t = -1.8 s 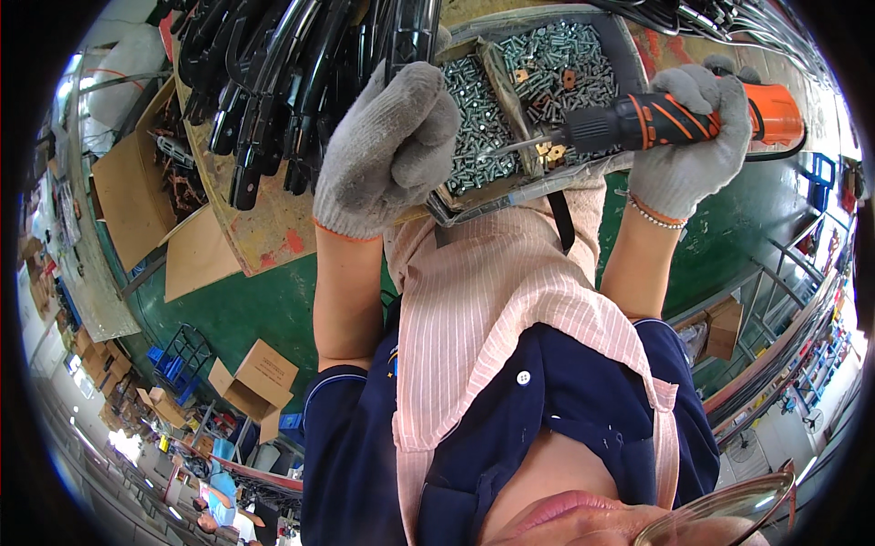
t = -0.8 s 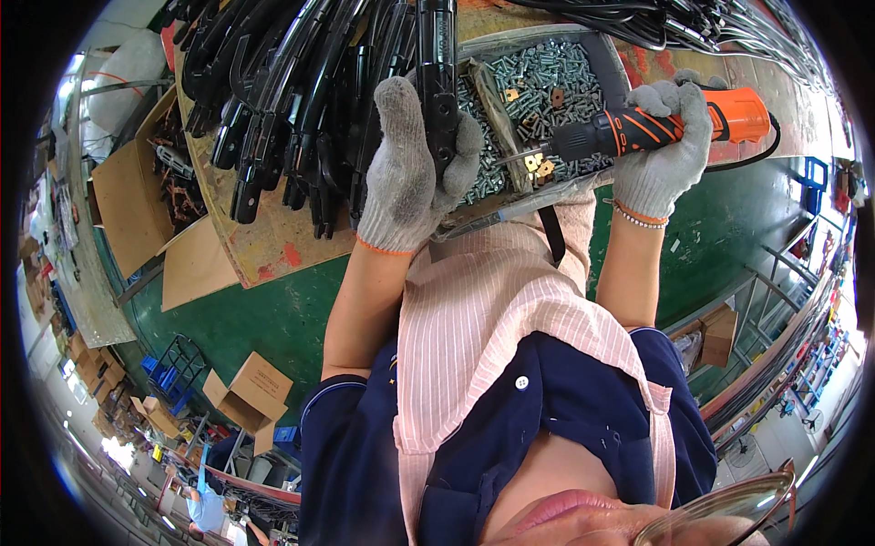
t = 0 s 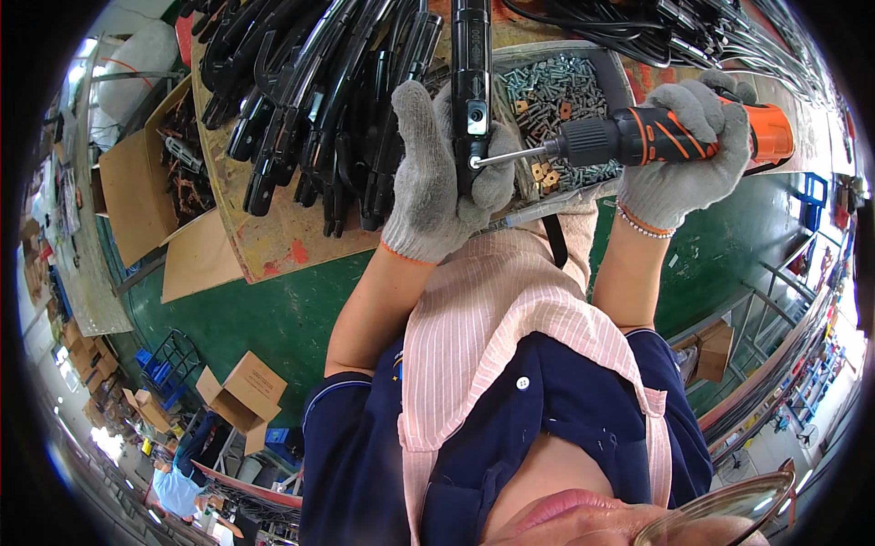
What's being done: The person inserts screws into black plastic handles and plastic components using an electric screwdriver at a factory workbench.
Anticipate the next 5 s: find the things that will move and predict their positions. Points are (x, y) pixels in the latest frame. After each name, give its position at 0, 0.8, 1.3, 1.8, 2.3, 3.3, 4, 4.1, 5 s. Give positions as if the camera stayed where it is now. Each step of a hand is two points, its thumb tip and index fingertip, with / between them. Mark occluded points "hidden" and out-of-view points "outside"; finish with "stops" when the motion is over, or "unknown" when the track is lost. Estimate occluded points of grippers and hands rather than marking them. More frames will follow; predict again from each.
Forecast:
orange electric screwdriver: (673, 136) (724, 208) (705, 172) (675, 151) (751, 184) (766, 194) (742, 130) (739, 126) (754, 168)
black electrode holder with cable: (472, 85) (476, 76) (480, 64) (488, 75) (481, 75) (491, 65) (492, 79) (488, 79) (496, 76)
left hand: (399, 89)/(498, 103) (458, 94)/(481, 116) (452, 88)/(482, 112) (459, 86)/(509, 100) (457, 92)/(492, 123) (535, 130)/(513, 110) (545, 150)/(501, 114) (545, 150)/(505, 115) (537, 146)/(516, 103)
right hand: (745, 122)/(742, 110) (691, 181)/(746, 172) (656, 140)/(731, 126) (581, 137)/(662, 87) (733, 169)/(779, 148) (805, 205)/(820, 185) (732, 97)/(788, 104) (725, 95)/(783, 99) (763, 151)/(750, 135)

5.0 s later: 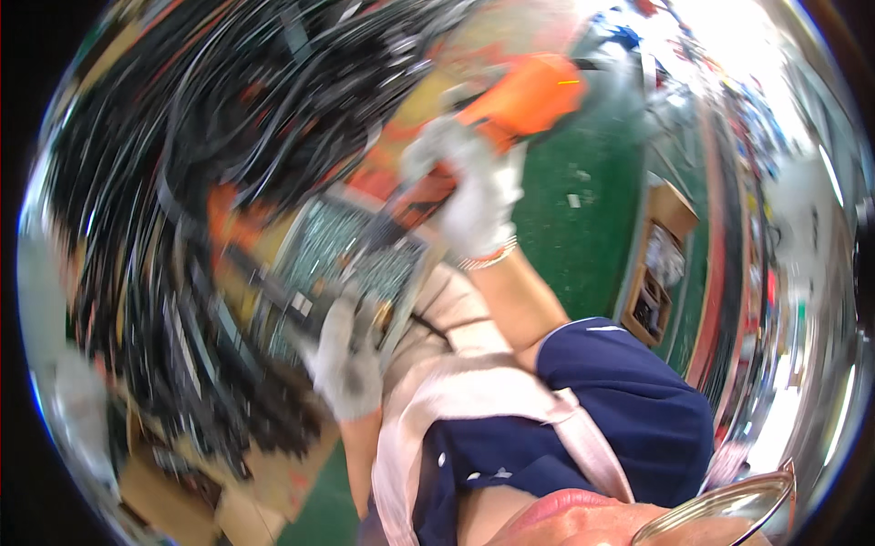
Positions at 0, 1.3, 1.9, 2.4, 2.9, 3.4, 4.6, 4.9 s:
orange electric screwdriver: (472, 143) (402, 149) (402, 174) (419, 179) (413, 197) (350, 236) (315, 241) (315, 241)
black electrode holder with cable: (280, 293) (279, 272) (286, 282) (287, 281) (290, 278) (301, 275) (151, 372) (151, 372)
left hand: (343, 311)/(310, 290) (346, 299)/(303, 278) (355, 309)/(308, 286) (352, 306)/(314, 289) (355, 302)/(309, 289) (366, 303)/(317, 291) (146, 421)/(126, 397) (90, 329)/(90, 311)
right hand: (459, 125)/(446, 122) (413, 90)/(401, 92) (406, 120)/(398, 116) (436, 121)/(433, 93) (435, 155)/(458, 63) (336, 213)/(324, 122) (297, 192)/(267, 128) (160, 159)/(136, 140)

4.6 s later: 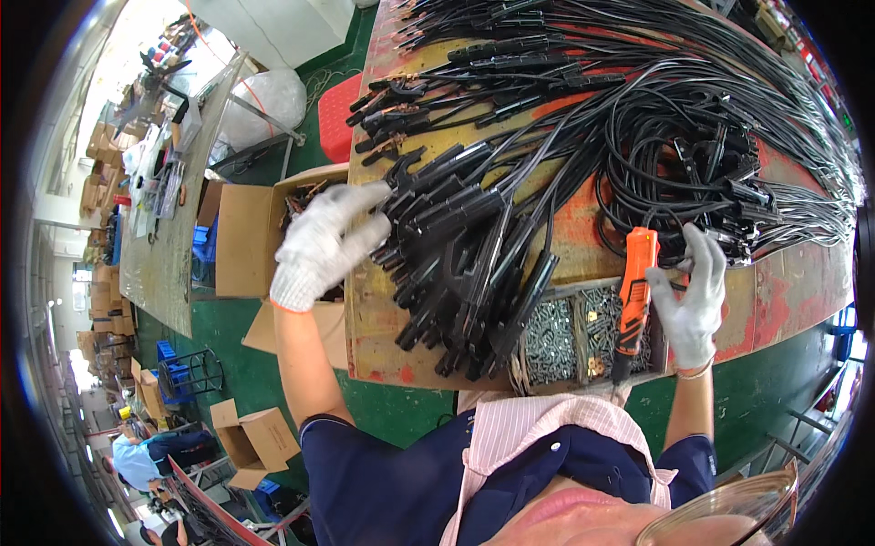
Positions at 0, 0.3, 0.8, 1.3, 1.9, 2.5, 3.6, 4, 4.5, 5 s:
orange electric screwdriver: (634, 293) (634, 293) (634, 293) (634, 293) (634, 293) (634, 293) (698, 346) (678, 367) (671, 369) (673, 377)
black electrode holder with cable: hidden (447, 92) (423, 72) (503, 190) (641, 285) (626, 325) (568, 298) stops
left hand: (389, 223)/(389, 188) (391, 104)/(402, 95) (399, 72)/(394, 59) (515, 161)/(495, 149) (623, 282)/(622, 295) (632, 286)/(647, 268) (565, 320)/(570, 328) (578, 335)/(580, 325) stops
right hand: (657, 270)/(690, 225) (594, 114)/(591, 77) (584, 92)/(581, 72) (561, 182)/(546, 145) (685, 217)/(657, 197) (692, 216)/(686, 233) (725, 335)/(722, 284) (677, 351)/(673, 346) (659, 361)/(656, 346) (670, 364)/(672, 374)

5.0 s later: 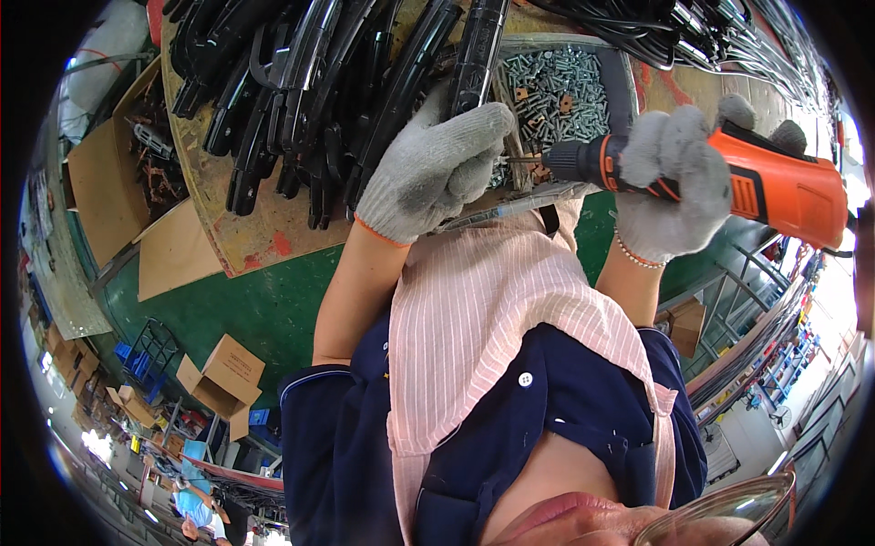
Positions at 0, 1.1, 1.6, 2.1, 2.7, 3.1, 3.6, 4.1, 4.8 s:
orange electric screwdriver: (704, 175) (679, 114) (705, 146) (721, 245) (782, 240) (728, 167) (741, 170) (730, 137) (699, 109)
black electrode holder with cable: (474, 66) (483, 70) (485, 74) (509, 68) (491, 64) (469, 67) (471, 67) (494, 65) (498, 65)
left hand: (507, 113)/(495, 102) (400, 69)/(490, 84) (413, 71)/(506, 110) (446, 67)/(509, 130) (450, 72)/(502, 135) (457, 83)/(493, 153) (514, 143)/(490, 103) (523, 147)/(495, 96) (531, 144)/(490, 89)
right hand: (685, 152)/(684, 171) (742, 99)/(732, 69) (755, 147)/(769, 97) (703, 203)/(828, 156) (770, 223)/(843, 198) (719, 150)/(745, 114) (755, 159)/(769, 127) (752, 117)/(755, 110) (730, 86)/(737, 71)

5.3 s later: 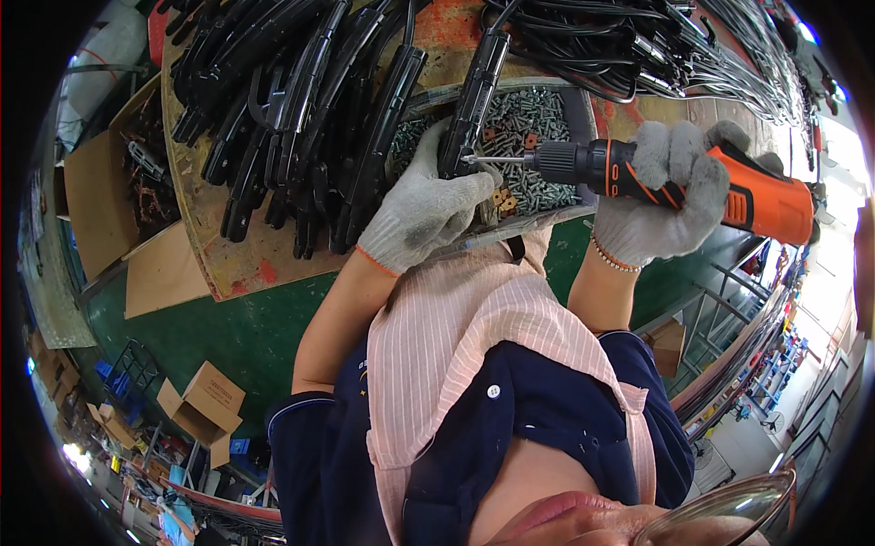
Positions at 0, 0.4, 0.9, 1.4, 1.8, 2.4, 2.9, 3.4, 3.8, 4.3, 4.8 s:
orange electric screwdriver: (681, 182) (684, 200) (658, 189) (787, 282) (540, 101) (532, 110) stops
black electrode holder with cable: (473, 106) (483, 107) (489, 113) (500, 115) (307, 0) (317, 16) (317, 16) hidden hidden hidden hidden
black electrode holder with cable: hidden hidden hidden hidden (171, 18) (215, 9) outside outside outside (509, 44) (501, 42)
left hand: (498, 180)/(462, 131) (497, 183)/(463, 133) (499, 184)/(466, 135) (514, 198)/(481, 129) (246, 54)/(246, 0) (205, 28)/(224, 12) unknown
right hand: (717, 179)/(731, 132) (679, 182)/(734, 117) (621, 197)/(695, 118) unknown

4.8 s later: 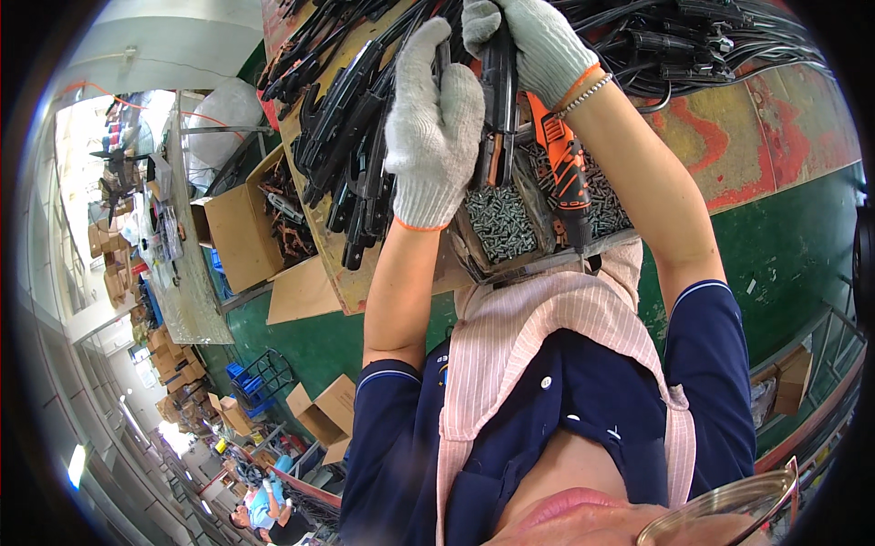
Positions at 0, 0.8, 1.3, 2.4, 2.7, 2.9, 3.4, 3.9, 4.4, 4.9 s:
orange electric screwdriver: (561, 157) (561, 157) (561, 157) (561, 157) (570, 155) (636, 145) (575, 192) (572, 194) (617, 191) (676, 186)
black electrode holder with cable: (495, 106) (505, 109) (511, 96) (476, 137) (451, 160) (445, 156) (444, 157) (445, 155) (454, 159) (462, 162)
left hand: (467, 75)/(448, 33) (479, 86)/(469, 41) (488, 104)/(436, 50) (521, 174)/(511, 155) (465, 152)/(477, 173) (455, 146)/(484, 170) (472, 158)/(480, 186) (470, 155)/(481, 178) (435, 138)/(478, 124) (425, 140)/(492, 166)
right hand: outside outside outside (516, 105)/(542, 31) (555, 148)/(576, 106) (620, 137)/(605, 95) (559, 181)/(563, 131) (546, 183)/(559, 129) (645, 152)/(642, 131) (738, 159)/(736, 103)

